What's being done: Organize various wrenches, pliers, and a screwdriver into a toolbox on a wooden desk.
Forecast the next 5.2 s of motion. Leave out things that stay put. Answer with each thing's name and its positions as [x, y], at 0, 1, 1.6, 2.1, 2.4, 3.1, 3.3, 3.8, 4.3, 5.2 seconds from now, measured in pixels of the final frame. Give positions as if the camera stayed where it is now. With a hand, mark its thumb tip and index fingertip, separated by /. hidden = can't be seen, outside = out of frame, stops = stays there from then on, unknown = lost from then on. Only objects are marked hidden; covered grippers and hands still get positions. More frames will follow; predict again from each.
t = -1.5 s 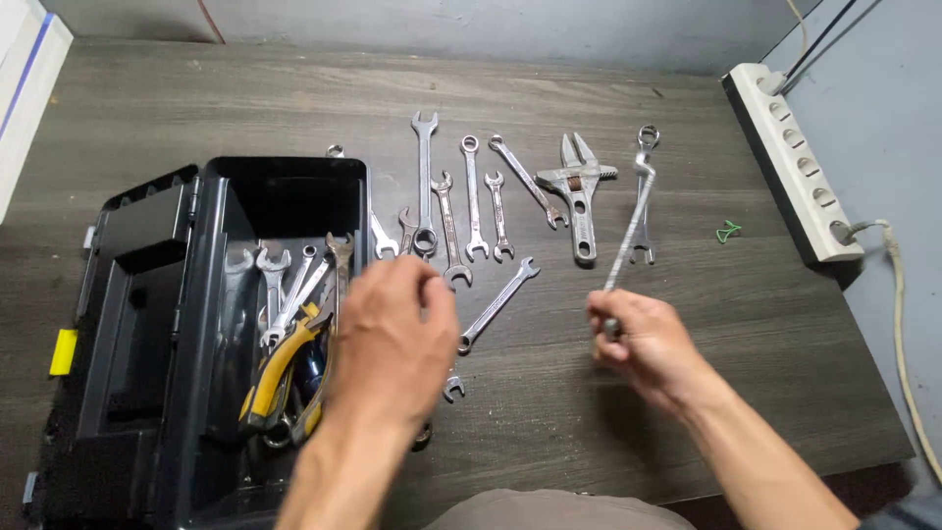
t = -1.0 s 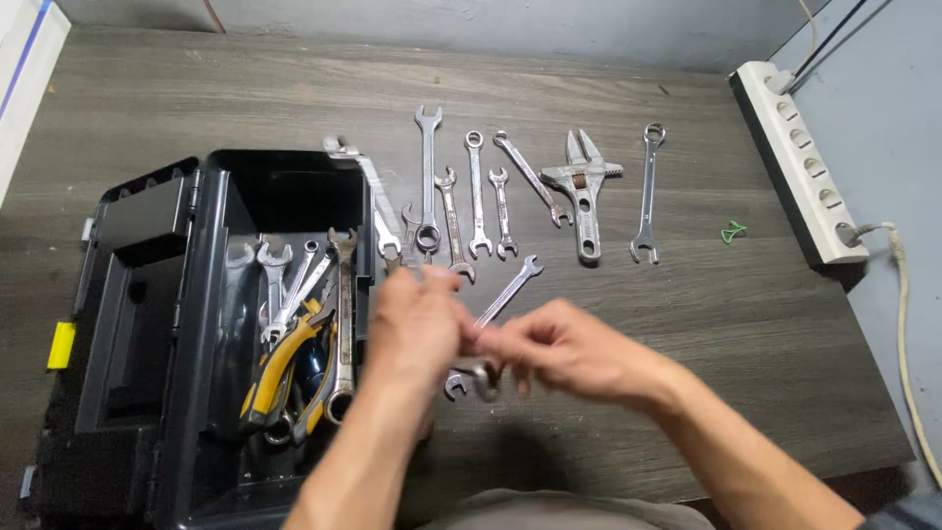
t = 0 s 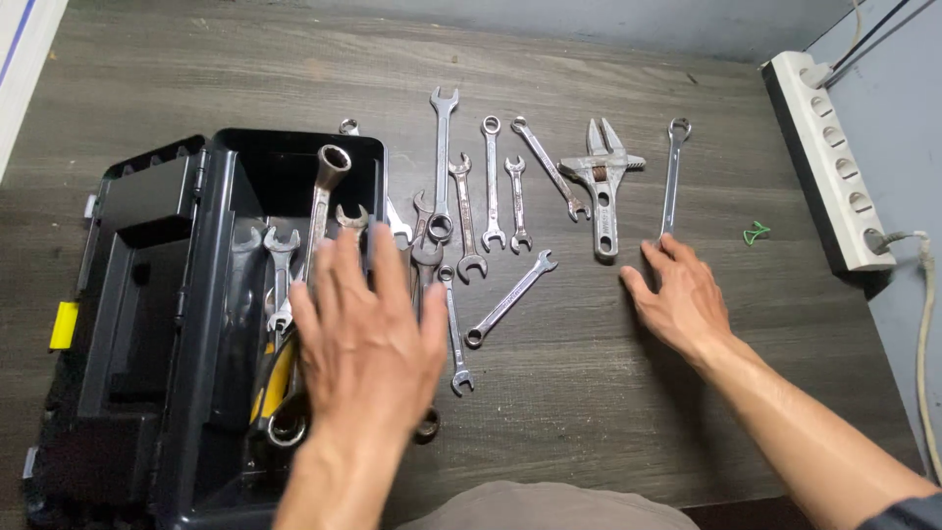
large offset ring wrench: [309, 287] [309, 287] [309, 287] [309, 287] [309, 287] [309, 287] [323, 263] [323, 318] stops
large chrome combination wrench: [671, 184] [634, 274] [655, 289] [611, 294] [475, 235] [327, 272] [337, 279] [328, 336] stops
wide-jaw adjustable wrench: [603, 183] [603, 183] [603, 183] [603, 183] [603, 183] [603, 183] [603, 183] [603, 183] [601, 189] [592, 211]
left hand: [428, 284]/[367, 232] [428, 325]/[403, 284] [426, 325]/[403, 300] [487, 303]/[425, 256] [507, 215]/[511, 251] [321, 300]/[305, 291] [339, 290]/[314, 268] [427, 337]/[409, 261] [440, 339]/[414, 288] [499, 298]/[464, 280]
right hand: [624, 276]/[652, 239] [638, 341]/[665, 341] [656, 334]/[667, 345] [617, 349]/[608, 350] [539, 306]/[499, 341] [521, 404]/[517, 318] [524, 404]/[524, 322] [552, 340]/[551, 302] [574, 250]/[619, 261] [614, 286]/[598, 294]

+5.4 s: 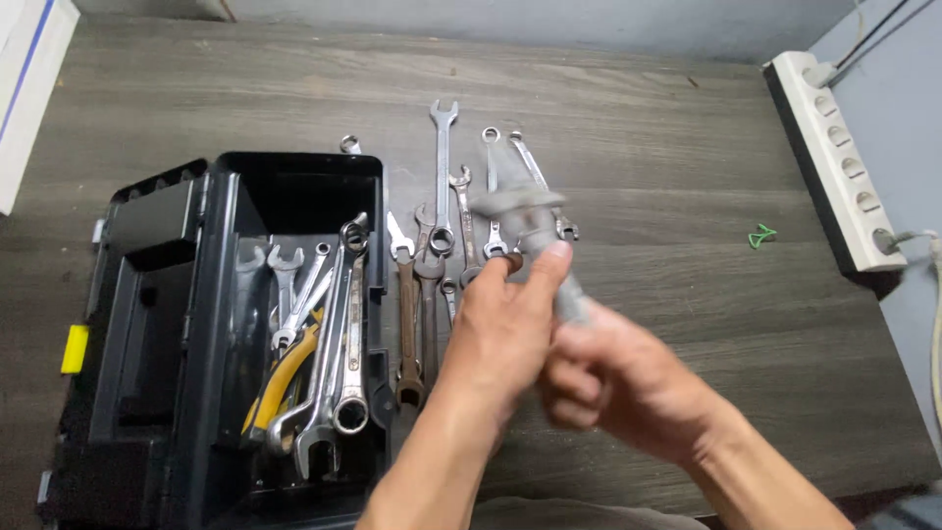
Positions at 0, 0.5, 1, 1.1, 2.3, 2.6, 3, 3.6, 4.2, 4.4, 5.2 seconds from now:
wide-jaw adjustable wrench: [533, 228] [308, 255] [299, 285] [307, 276] [299, 278] stops
slim chrome combination wrench: [510, 305] [510, 305] [510, 305] [510, 305] [510, 305] [510, 305] [500, 307] [523, 327] [536, 346] [467, 336] [254, 306]
left hand: [558, 245]/[525, 260] [334, 260]/[354, 281] [342, 303]/[291, 341] [334, 281]/[274, 293] [418, 327]/[398, 282] [414, 330]/[396, 298] [416, 328]/[401, 287] [423, 334]/[406, 296] [438, 329]/[411, 297] [448, 302]/[411, 290] [325, 299]/[288, 282]
right hand: [574, 320]/[564, 329] [517, 391]/[521, 314] [523, 402]/[523, 318] [524, 402]/[524, 319] [505, 393]/[521, 315] [503, 382]/[526, 314] [513, 315]/[540, 260] [497, 340]/[513, 332] [535, 348]/[530, 348] [476, 333]/[467, 317] [505, 368]/[502, 356]

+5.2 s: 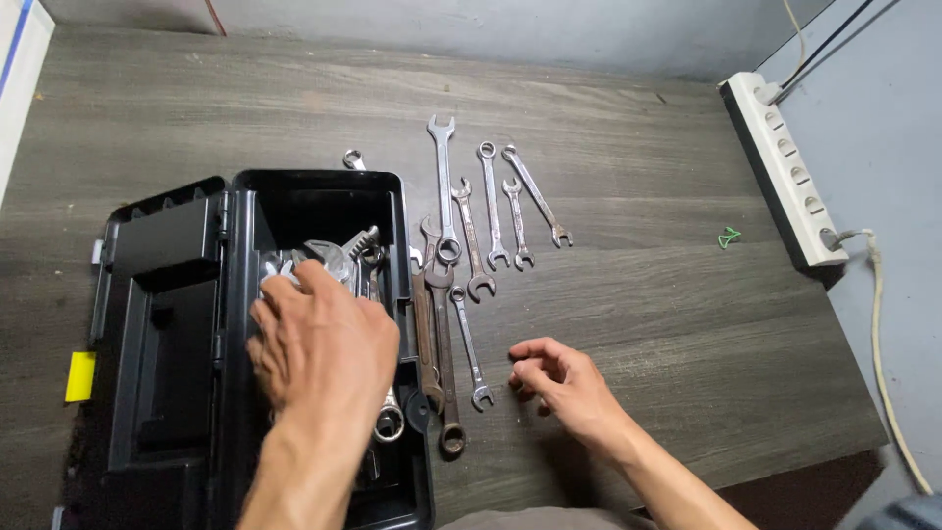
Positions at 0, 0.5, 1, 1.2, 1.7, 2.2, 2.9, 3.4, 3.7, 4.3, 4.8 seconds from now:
chrome combination wrench with tarnished jaw: [537, 196] [537, 196] [537, 196] [534, 186] [535, 181] [557, 242] [561, 299] [448, 249] [327, 269] [304, 311] [304, 311]
small chrome combination wrench: [469, 347] [469, 347] [469, 347] [469, 347] [469, 347] [469, 347] [469, 347] [469, 347] [464, 343] [498, 351] [518, 358]
left hand: [357, 306]/[314, 291] [435, 333]/[421, 265] [443, 336]/[420, 275] [443, 338]/[418, 283] [446, 336]/[420, 286] [446, 334]/[423, 292] [457, 321]/[425, 286] [457, 258]/[456, 281] [327, 288]/[346, 315] [456, 303]/[438, 279] [508, 353]/[477, 341]
right hand: [519, 367]/[513, 356] [517, 341]/[514, 332] [533, 279]/[551, 226] [525, 268]/[543, 208] [537, 274]/[547, 230] [560, 285]/[577, 265] [556, 324]/[562, 338] [483, 315]/[458, 334] [465, 374]/[490, 375] [518, 391]/[540, 376] [545, 381]/[554, 369]

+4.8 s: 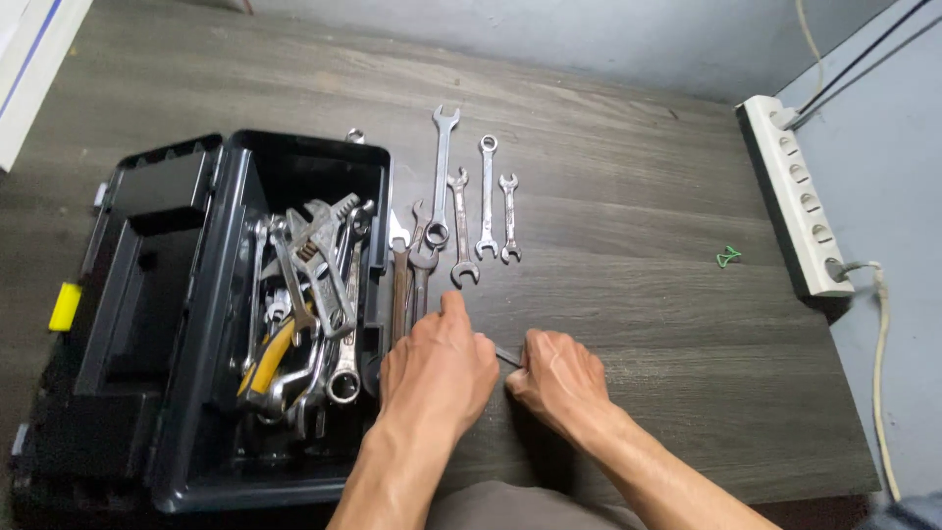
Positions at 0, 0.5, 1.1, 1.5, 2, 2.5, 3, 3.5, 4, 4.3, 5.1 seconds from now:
small chrome combination wrench: [497, 352] [492, 334] [494, 343] [508, 347] [290, 267] [281, 244] [281, 244] [281, 244] [281, 244] [281, 244] hidden
long dark combination wrench: [419, 324] [419, 324] [419, 324] [419, 324] [419, 324] [419, 324] [466, 304] [470, 302] [482, 303] [494, 290] [296, 261]
left hand: [476, 335]/[450, 322] [453, 377]/[441, 296] [461, 357]/[442, 308] [490, 369]/[469, 373] [290, 285]/[298, 311] [387, 262]/[358, 261] [422, 283]/[415, 293] [422, 284]/[415, 295] [424, 285]/[415, 298] [469, 270]/[435, 288] [300, 265]/[280, 270]
right hand: [522, 377]/[533, 366] [518, 357]/[533, 338] [539, 371]/[544, 351] [533, 355]/[537, 336] [532, 327]/[554, 308] [434, 382]/[407, 315] [481, 356]/[469, 323] [485, 344]/[490, 317] [491, 334]/[499, 328] [498, 304]/[478, 303] [491, 365]/[504, 284]

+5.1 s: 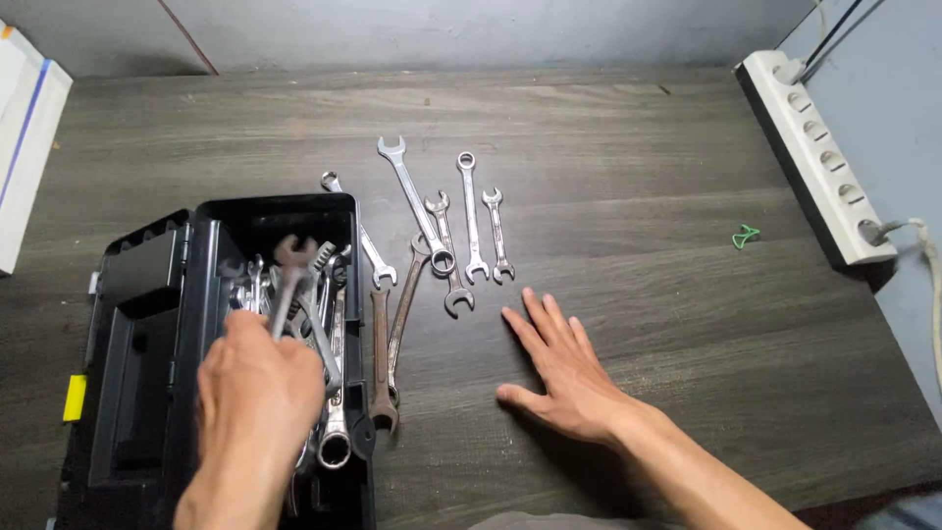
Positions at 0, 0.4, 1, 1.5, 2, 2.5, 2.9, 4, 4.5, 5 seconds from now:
long dark combination wrench: [277, 331] [279, 344] [265, 371] [262, 368] [251, 360] stops
small double open-end wrench: [497, 236] [497, 236] [497, 236] [497, 236] [497, 236] [494, 241] [526, 281] [251, 312] [249, 331] [249, 331]
left hand: [282, 335]/[267, 339] [300, 348]/[267, 339] [386, 338]/[336, 287] [368, 346]/[335, 287] [366, 343]/[337, 283] [367, 352]/[339, 292] [371, 347]/[339, 288] [277, 310]/[266, 317] [384, 308]/[341, 283] [398, 345]/[351, 268]
right hand: [502, 397]/[505, 308] [506, 395]/[506, 307] [506, 397]/[506, 309] [506, 395]/[505, 307] [507, 366]/[509, 304] [491, 314]/[490, 257] [541, 303]/[538, 253] [503, 358]/[506, 312] [510, 379]/[508, 310] [508, 363]/[508, 301]

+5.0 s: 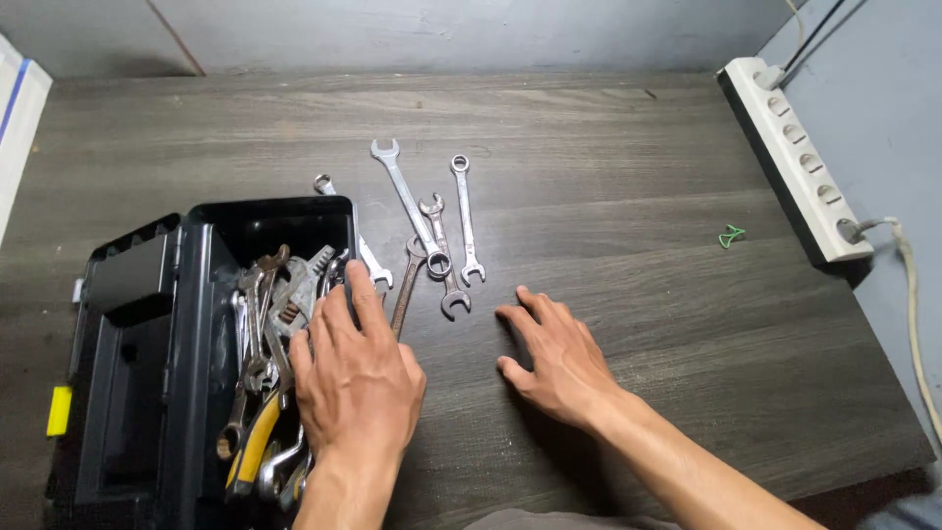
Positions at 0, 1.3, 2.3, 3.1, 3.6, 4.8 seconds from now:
medium chrome combination wrench: [467, 219] [513, 292] [260, 327] [280, 321] stops
tarnished double open-end wrench: [443, 256] [443, 256] [443, 256] [443, 256] [443, 256] [481, 307]
left hand: [393, 345]/[347, 267] [398, 345]/[349, 268] [281, 335]/[267, 337] [396, 345]/[374, 278] [400, 339]/[374, 276] [398, 337]/[376, 276]
right hand: [502, 363]/[500, 301] [535, 331]/[542, 293] [477, 387]/[474, 327] [482, 386]/[472, 330] [442, 377]/[418, 309] [491, 358]/[509, 309]

